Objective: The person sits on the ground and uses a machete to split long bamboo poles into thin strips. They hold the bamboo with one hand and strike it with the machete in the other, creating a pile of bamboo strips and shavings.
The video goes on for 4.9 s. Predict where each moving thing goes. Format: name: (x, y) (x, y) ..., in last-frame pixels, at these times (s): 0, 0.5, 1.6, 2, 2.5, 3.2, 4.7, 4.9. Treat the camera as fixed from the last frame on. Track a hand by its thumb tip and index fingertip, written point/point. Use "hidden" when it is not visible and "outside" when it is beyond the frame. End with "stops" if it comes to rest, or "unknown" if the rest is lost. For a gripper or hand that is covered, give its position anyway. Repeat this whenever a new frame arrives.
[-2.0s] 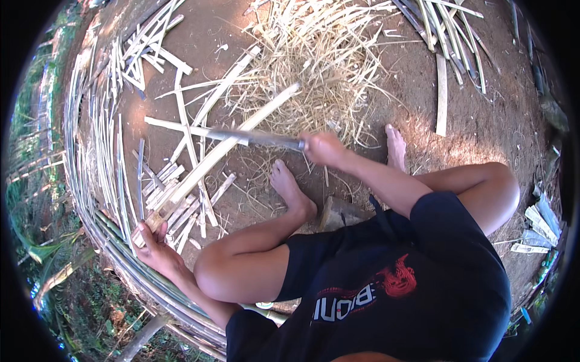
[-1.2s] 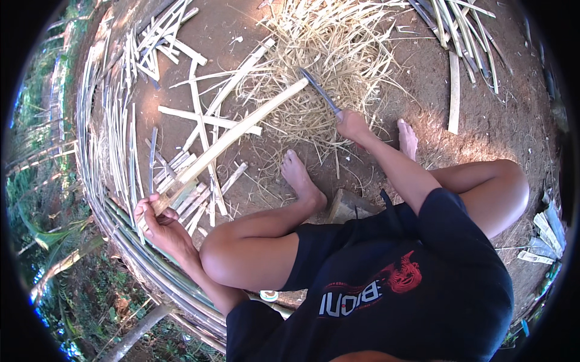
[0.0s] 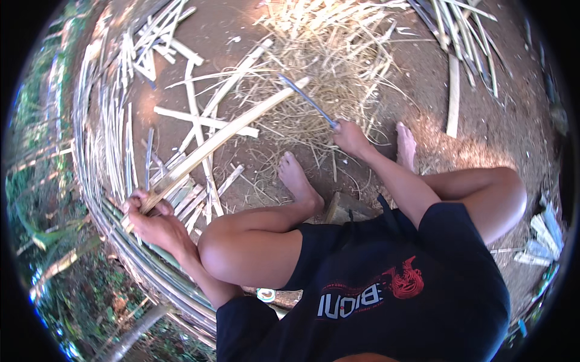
machete with a reddish handle: (316, 108) (240, 160) (329, 98) (220, 153) (221, 181) (302, 109) (244, 134) (262, 126)
wide bamboo strip with a brown back: (215, 142) (204, 158) (189, 159) (195, 166) (204, 155) (212, 140) stops
left hand: (128, 203)/(139, 198) (132, 207)/(141, 202) (122, 227)/(123, 201) (130, 235)/(124, 209) (130, 231)/(125, 207) (123, 228)/(120, 207) (126, 224)/(124, 207) (128, 222)/(124, 208)
right hand: (335, 131)/(339, 129) (287, 176)/(287, 168) (340, 122)/(347, 122) (262, 192)/(272, 178) (275, 191)/(276, 184) (328, 134)/(330, 134) (285, 158)/(282, 151) (294, 151)/(293, 148)

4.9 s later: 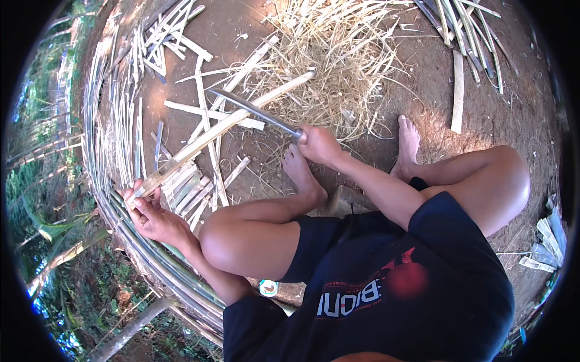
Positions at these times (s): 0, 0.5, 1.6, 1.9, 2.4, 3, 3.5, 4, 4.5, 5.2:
machete with a reddish handle: (267, 118) (245, 133) (275, 108) (299, 98) (280, 106) (282, 82) (308, 90) (318, 92) (334, 95) (322, 122)
wide bamboo strip with a brown back: (217, 129) (219, 132) (220, 125) (219, 124) (218, 122) (209, 114) (202, 109) (208, 110) (195, 128) (166, 100)
left hand: (133, 201)/(131, 189) (133, 201)/(132, 189) (132, 198)/(130, 188) (128, 196)/(127, 184) (122, 194)/(122, 185) (117, 173)/(117, 164) (110, 155)/(112, 148) (116, 166)/(117, 157) (107, 188)/(103, 176) (58, 160)/(60, 139)
right hand: (297, 142)/(297, 139) (292, 148)/(292, 143) (313, 123)/(315, 123) (324, 121)/(327, 118) (317, 124)/(315, 121) (313, 112)/(314, 108) (330, 110)/(331, 110) (340, 113)/(346, 115) (343, 112)/(354, 103) (256, 142)/(267, 136)

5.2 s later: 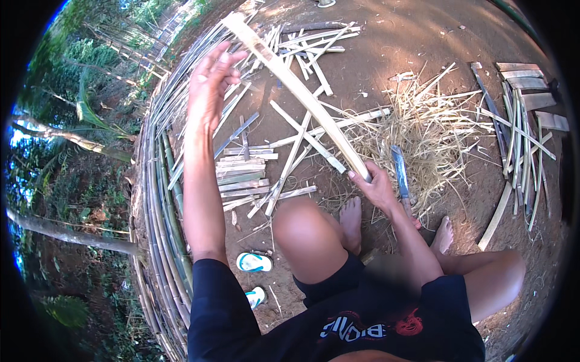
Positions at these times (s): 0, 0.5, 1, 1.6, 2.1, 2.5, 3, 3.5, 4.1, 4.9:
machete with a reddish handle: (402, 184) (402, 184) hidden hidden (400, 179) (398, 184) (379, 182) (331, 152) (348, 159) (366, 168)
wide bamboo strip with a brown back: (308, 100) (338, 115) (393, 148) (402, 147) (387, 146) (373, 139) (348, 129) (314, 141) (321, 139) (323, 137)
left hand: (227, 56)/(230, 47) (303, 84)/(302, 97) (361, 168)/(360, 177) (354, 212)/(358, 209) (325, 166)/(324, 170) (305, 155)/(309, 151) (267, 133)/(267, 130) (230, 139)/(228, 131) (231, 135)/(231, 130) (222, 122)/(233, 133)
right hand: (351, 173)/(357, 174) (360, 164)/(343, 174) (400, 137)/(370, 143) (412, 132)/(385, 130) (401, 180)/(404, 180) (397, 208)/(408, 201) (363, 188)/(365, 192) (344, 196)/(352, 193) (362, 189)/(364, 185) (374, 193)/(374, 191)

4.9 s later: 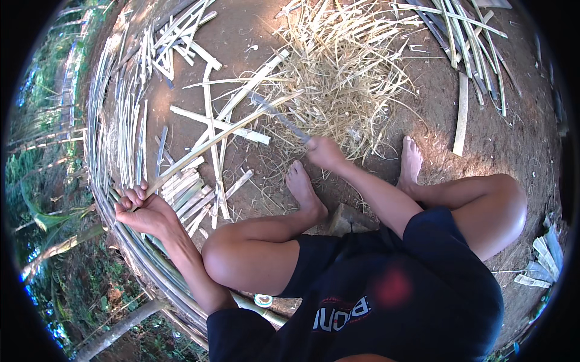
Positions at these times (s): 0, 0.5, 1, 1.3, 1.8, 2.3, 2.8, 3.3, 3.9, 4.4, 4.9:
machete with a reddish handle: (290, 126) (323, 116) (286, 118) (251, 142) (281, 118) (268, 126) (302, 105) (296, 111) (309, 113) (306, 109) (314, 135)
wide bamboo strip with a brown back: (214, 140) (215, 141) (215, 145) (218, 139) (218, 140) (218, 141) (216, 136) (218, 137) (217, 141) (196, 188) (189, 158)
left hand: (114, 204)/(128, 207) (117, 205)/(132, 209) (111, 216)/(138, 221) (107, 212)/(134, 220) (109, 209)/(134, 220) (113, 211)/(135, 222) (110, 206)/(134, 217) (112, 205)/(134, 216) (113, 212)/(132, 223) (100, 233)/(116, 238) (101, 183)/(104, 167)
right hand: (309, 152)/(309, 148) (327, 142)/(328, 141) (306, 149)/(308, 147) (298, 159)/(299, 156) (304, 143)/(306, 143) (304, 149)/(306, 148) (318, 136)/(321, 135) (316, 135)/(319, 136) (330, 137)/(335, 137) (294, 134)/(300, 101) (292, 141)/(306, 156)

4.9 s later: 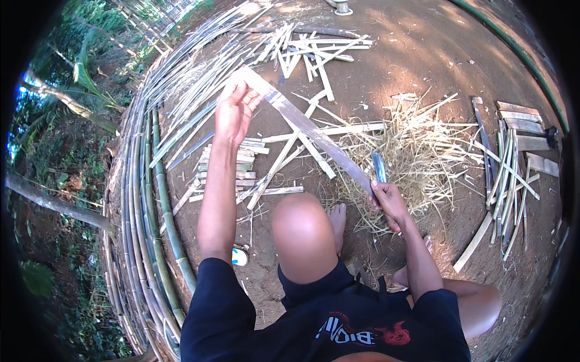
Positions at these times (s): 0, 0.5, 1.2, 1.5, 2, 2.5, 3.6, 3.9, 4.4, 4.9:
wide bamboo strip with a brown back: (313, 133) (314, 130) (353, 102) (349, 98) (346, 98) (315, 102) (344, 117) (439, 132) (514, 181) (514, 181)
left hand: (236, 80)/(249, 74) (236, 80)/(237, 84) (343, 118)/(347, 114) (353, 112)/(357, 114) (358, 126)/(363, 125) (327, 109)/(331, 107) (324, 105)/(324, 119) (337, 103)/(332, 123) (342, 111)/(341, 126) (325, 195)/(333, 200)
right hand: (372, 181)/(370, 198) (369, 182)/(368, 201) (370, 164)/(362, 176) (361, 168)/(355, 177) (358, 170)/(351, 174) (354, 177)/(354, 185) (378, 165)/(375, 176) (452, 166)/(448, 175) (521, 204)/(521, 205) (485, 241)/(485, 234)

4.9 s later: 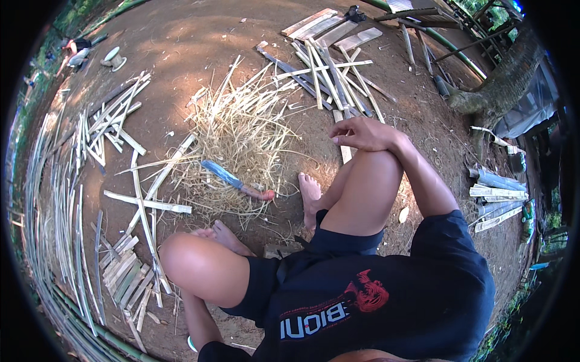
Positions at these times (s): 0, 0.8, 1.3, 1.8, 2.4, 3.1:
short pale bamboo strip: (147, 203) (147, 203) (147, 203) (147, 203) (108, 212) (107, 198)
long narrow pale bamboo strip: (145, 224) (145, 224) (145, 224) (145, 224) (126, 239) (122, 248)
left hand: (193, 230)/(203, 227) (202, 248)/(213, 240) (213, 217)/(225, 209) (186, 210)/(188, 217) (130, 241)/(132, 244) (88, 201)/(77, 202)
right hand: (335, 135)/(334, 129) (250, 178)/(247, 167) (252, 175)/(241, 169) (250, 167)/(239, 166) (245, 163)/(237, 161) (242, 134)/(231, 123)

